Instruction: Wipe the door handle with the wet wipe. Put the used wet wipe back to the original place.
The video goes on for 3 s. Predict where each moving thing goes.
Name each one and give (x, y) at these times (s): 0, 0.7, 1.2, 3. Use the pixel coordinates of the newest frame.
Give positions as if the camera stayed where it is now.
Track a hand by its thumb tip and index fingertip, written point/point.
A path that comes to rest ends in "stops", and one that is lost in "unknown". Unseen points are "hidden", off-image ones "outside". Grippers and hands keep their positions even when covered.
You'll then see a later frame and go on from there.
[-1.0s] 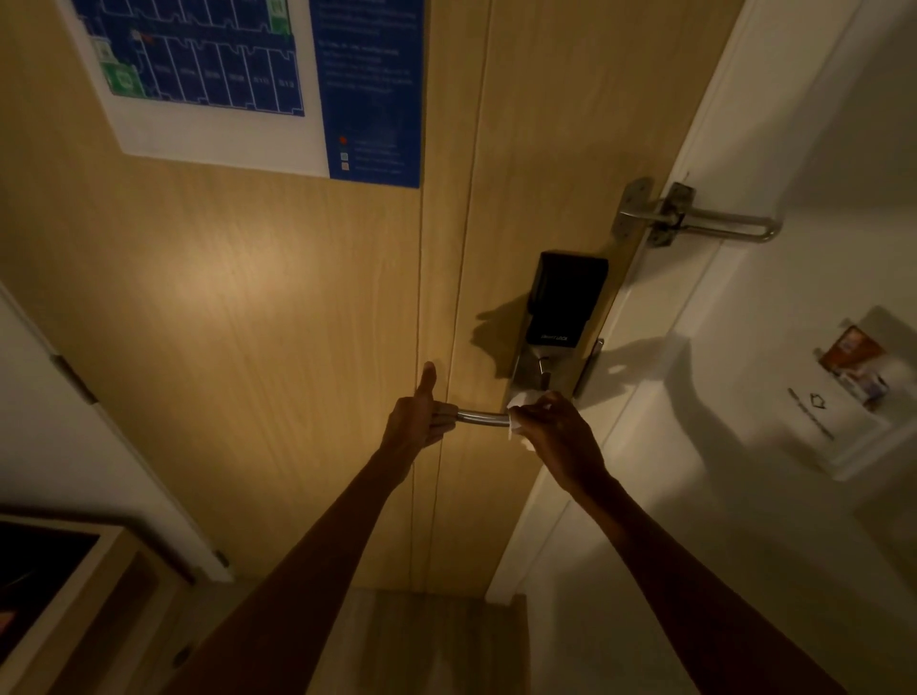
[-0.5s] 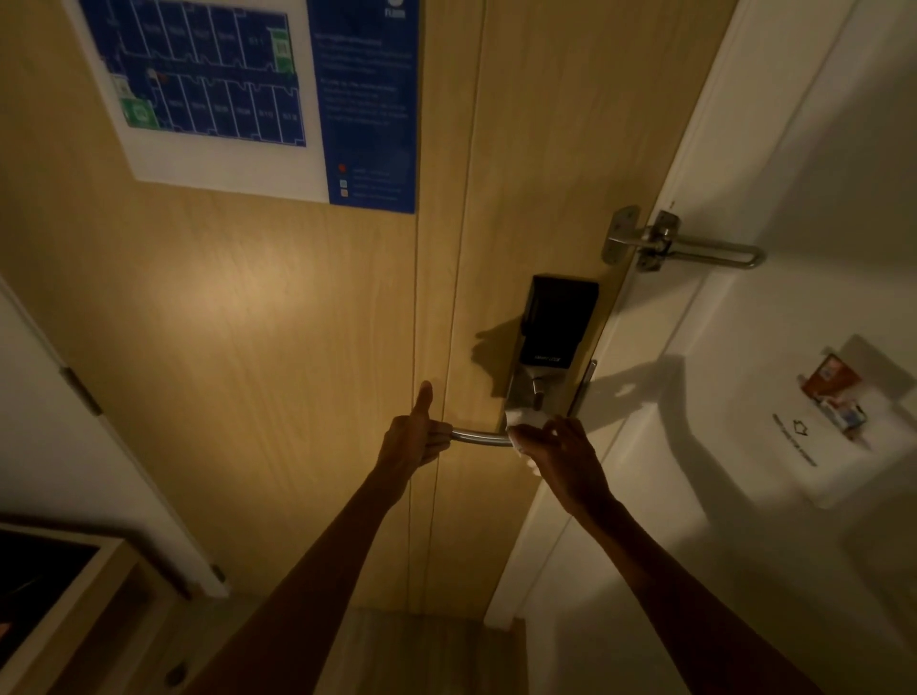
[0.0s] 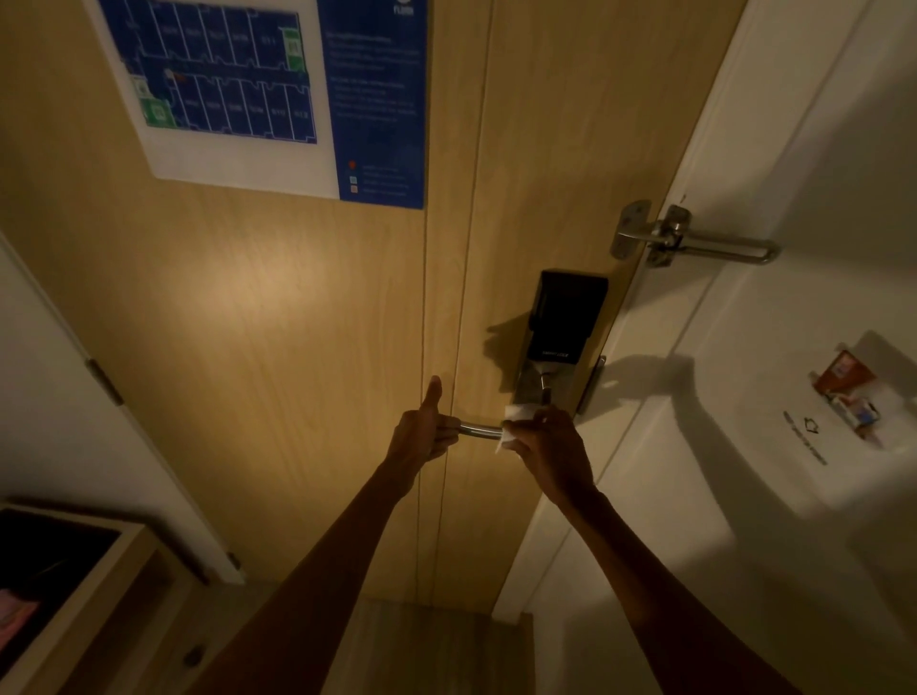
white wet wipe: (513, 424) (503, 427) (509, 455) outside
left hand: (437, 380)/(462, 425) (435, 385)/(464, 431) (424, 382)/(461, 428) outside
right hand: (500, 457)/(505, 435) (498, 437)/(502, 426) (504, 425)/(504, 412) outside

